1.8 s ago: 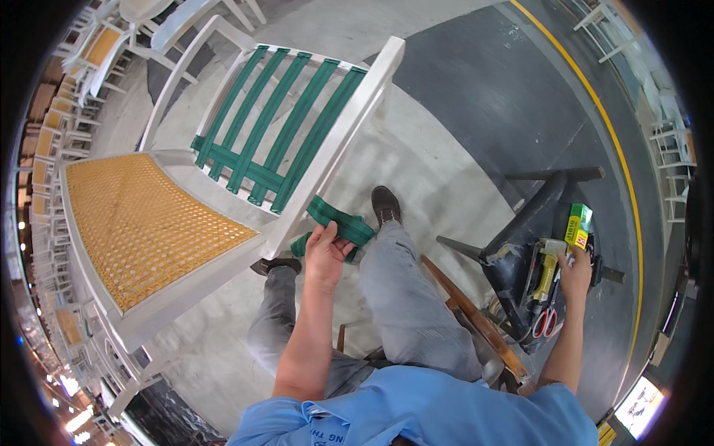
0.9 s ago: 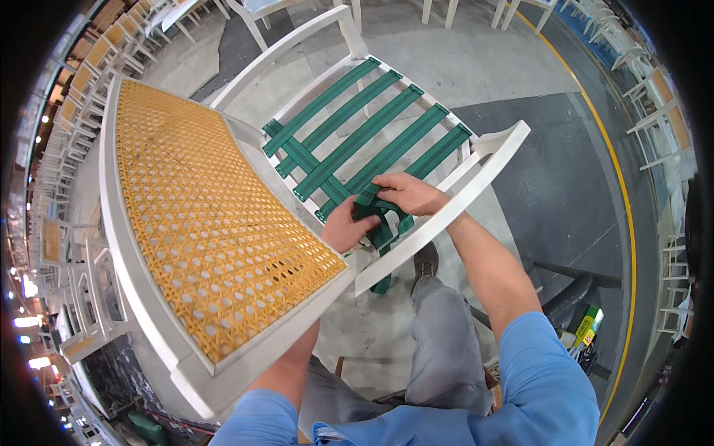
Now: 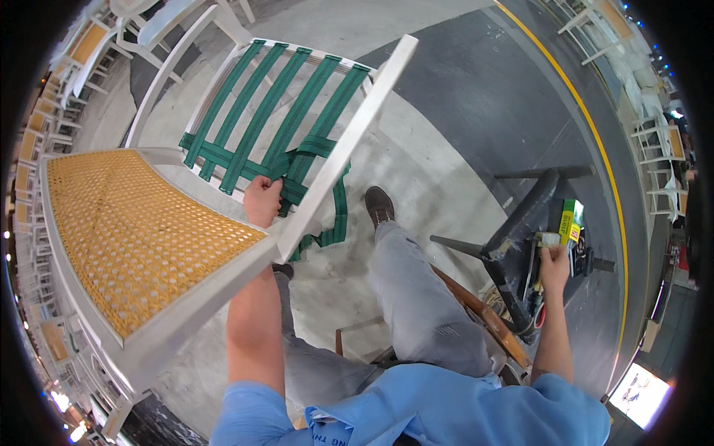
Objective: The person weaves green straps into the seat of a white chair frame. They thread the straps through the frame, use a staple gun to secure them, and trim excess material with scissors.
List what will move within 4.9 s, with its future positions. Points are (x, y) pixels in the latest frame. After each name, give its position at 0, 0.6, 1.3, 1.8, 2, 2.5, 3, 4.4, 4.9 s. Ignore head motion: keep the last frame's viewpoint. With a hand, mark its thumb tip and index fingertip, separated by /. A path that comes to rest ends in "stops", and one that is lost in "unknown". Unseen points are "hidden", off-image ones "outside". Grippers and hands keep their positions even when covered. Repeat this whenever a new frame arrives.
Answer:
white armchair with cane back: (226, 190) (226, 190) (226, 190) (226, 190) (226, 190) (226, 190) (226, 190) (218, 186) (226, 266)
long green webbing strap: (307, 162) (300, 166) (306, 158) (305, 159) (306, 159) (306, 158) (311, 161) (305, 246) (305, 246)
yellow pneumatic staple gun: (544, 251) (543, 249) (346, 204) (332, 201) (330, 201) (328, 211) (454, 212) (539, 269) (539, 269)
red-handled scissors: (541, 312) (541, 312) hidden hidden hidden hidden hidden (546, 307) (552, 340)
left hand: (280, 178)/(275, 186) (276, 181)/(267, 188) (288, 178)/(282, 187) (287, 179)/(280, 189) (287, 177)/(281, 187) (287, 178)/(280, 187) (298, 182)/(289, 186) (289, 224)/(261, 216) (286, 330)/(273, 321)
right hand: (543, 248)/(550, 250) (538, 252)/(543, 235) (355, 227)/(348, 193) (345, 227)/(330, 189) (343, 224)/(326, 186) (339, 233)/(322, 197) (446, 214)/(451, 191) (537, 316)/(557, 295) (549, 356)/(551, 326)

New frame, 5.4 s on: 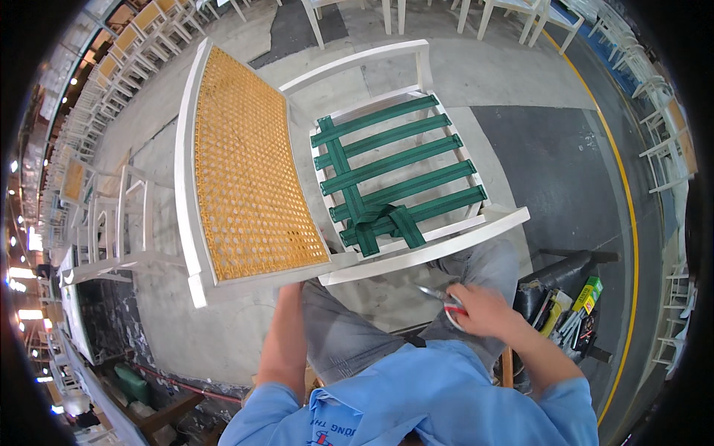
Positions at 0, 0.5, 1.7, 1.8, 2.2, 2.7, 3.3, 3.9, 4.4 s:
long green webbing strap: (388, 219) (390, 227) (384, 232) (384, 232) (383, 227) (368, 246) (373, 240) (439, 308) (437, 279)
red-handled scissors: (446, 303) (418, 260) (414, 263) (412, 263) (416, 272) (543, 368) (551, 351) stops
left hand: (310, 234)/(316, 228) (373, 232)/(371, 229) (376, 232)/(375, 231) (377, 232)/(375, 231) (371, 223)/(373, 217) (355, 238)/(361, 233) (361, 246)/(368, 240) (342, 316)/(349, 309) (386, 277)/(361, 263)
right hand: (457, 317)/(454, 293) (428, 266)/(426, 246) (417, 262)/(410, 248) (414, 262)/(408, 248) (421, 277)/(417, 262) (542, 363)/(556, 364) (393, 283)/(399, 266) (438, 305)/(432, 303) (453, 274)/(448, 266)

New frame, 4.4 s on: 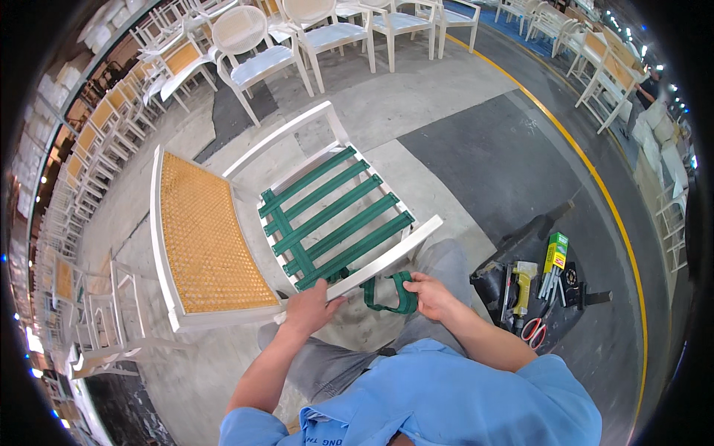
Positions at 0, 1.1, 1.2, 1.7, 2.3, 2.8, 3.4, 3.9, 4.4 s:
long green webbing strap: (396, 292) (396, 261) (394, 266) (384, 259) (386, 266) (387, 257) (372, 235) (376, 222) (375, 218)
left hand: (345, 299)/(321, 295) (330, 306)/(322, 302) (334, 286)/(332, 286) (381, 253)/(386, 254) (376, 258)/(379, 259) (374, 248)/(382, 245) (366, 230)/(368, 225) (355, 212)/(360, 212) (344, 205)/(346, 200)
right hand: (404, 281)/(399, 277) (399, 260)/(392, 255) (397, 262)/(391, 258) (397, 275)/(395, 264) (410, 206)/(404, 210) (384, 248)/(388, 253) (364, 212)/(364, 213) (356, 206)/(365, 207) (354, 181)/(355, 186)

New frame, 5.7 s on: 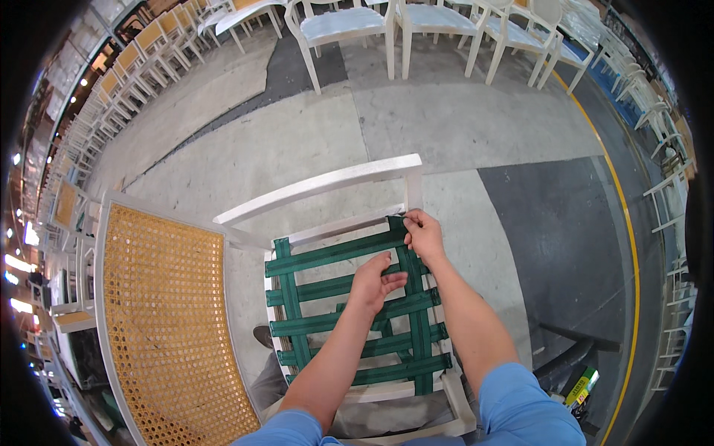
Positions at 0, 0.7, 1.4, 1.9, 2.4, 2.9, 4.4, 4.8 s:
yellow pneumatic staple gun: hidden hidden hidden hidden hidden (532, 409) (389, 225) (384, 222)
left hand: (386, 254)/(391, 249) (382, 218)/(384, 225) (380, 211)/(377, 212) (383, 228)/(380, 212) (375, 230)/(374, 208) (379, 225)/(376, 200) (389, 229)/(385, 205) (390, 229)/(384, 207)
right hand: (404, 219)/(402, 218) (395, 226)/(393, 218) (394, 226)/(393, 213) (390, 226)/(388, 212) (537, 307)/(531, 302) (527, 412)/(531, 411) (387, 204)/(400, 202) (383, 204)/(396, 202)

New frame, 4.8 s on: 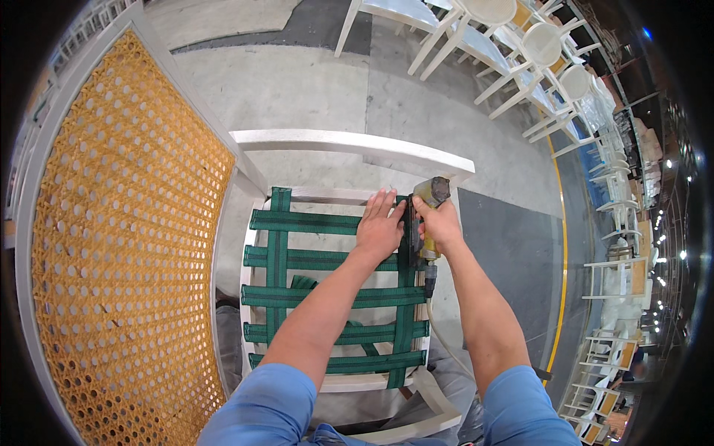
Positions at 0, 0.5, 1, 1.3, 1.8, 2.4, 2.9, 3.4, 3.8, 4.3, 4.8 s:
white armchair with cane back: (243, 295) (243, 295) (243, 295) (243, 295) (243, 295) (243, 295) (247, 298) (252, 278) (272, 278) stops
long green webbing strap: (405, 297) (405, 296) (405, 298) (404, 298) (399, 307) (399, 307) (399, 307) (399, 307) (374, 360) (384, 384) (367, 337)
yellow pneumatic staple gun: (428, 219) (423, 217) (423, 218) (428, 219) (519, 306) (492, 421) (475, 431) stops
left hand: (402, 223)/(404, 200) (398, 223)/(400, 210) (398, 223)/(401, 211) (397, 222)/(401, 210) (389, 233)/(394, 212) outside/(392, 417) (347, 437)/(344, 423) (346, 396)/(347, 387) (376, 370)/(369, 361) (371, 400)/(366, 404) (380, 358)/(372, 343)
right hand: (413, 198)/(421, 201) (408, 199)/(414, 205) (406, 203)/(413, 206) (409, 202)/(418, 204) (506, 286)/(506, 283) (503, 405)/(494, 405) (459, 407)/(452, 396) (441, 352)/(421, 352) (421, 364)/(411, 360) (383, 352)/(377, 344) (359, 355)/(358, 346)

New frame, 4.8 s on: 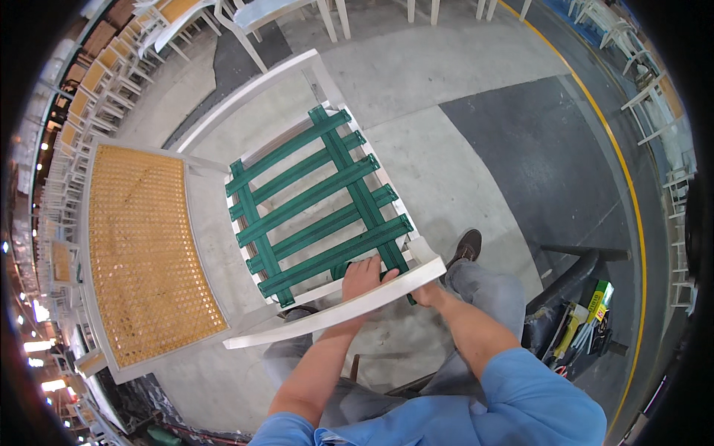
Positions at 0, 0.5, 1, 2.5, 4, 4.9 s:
long green webbing strap: (394, 262) (396, 269) (396, 258) (387, 270) (395, 246) (407, 248)
yellow pneumatic staple gun: (570, 328) (570, 328) (570, 328) (570, 328) (572, 336) (410, 264)
left hand: (393, 271)/(380, 259) (404, 274)/(383, 263) (407, 268)/(385, 262) (381, 271)/(397, 273) (388, 226)/(399, 221) (389, 223)/(400, 219)
right hand: (402, 287)/(399, 278) (408, 281)/(406, 269) (407, 273)/(414, 265) (408, 272)/(395, 270) (570, 341)/(577, 329) (420, 288)/(426, 254)

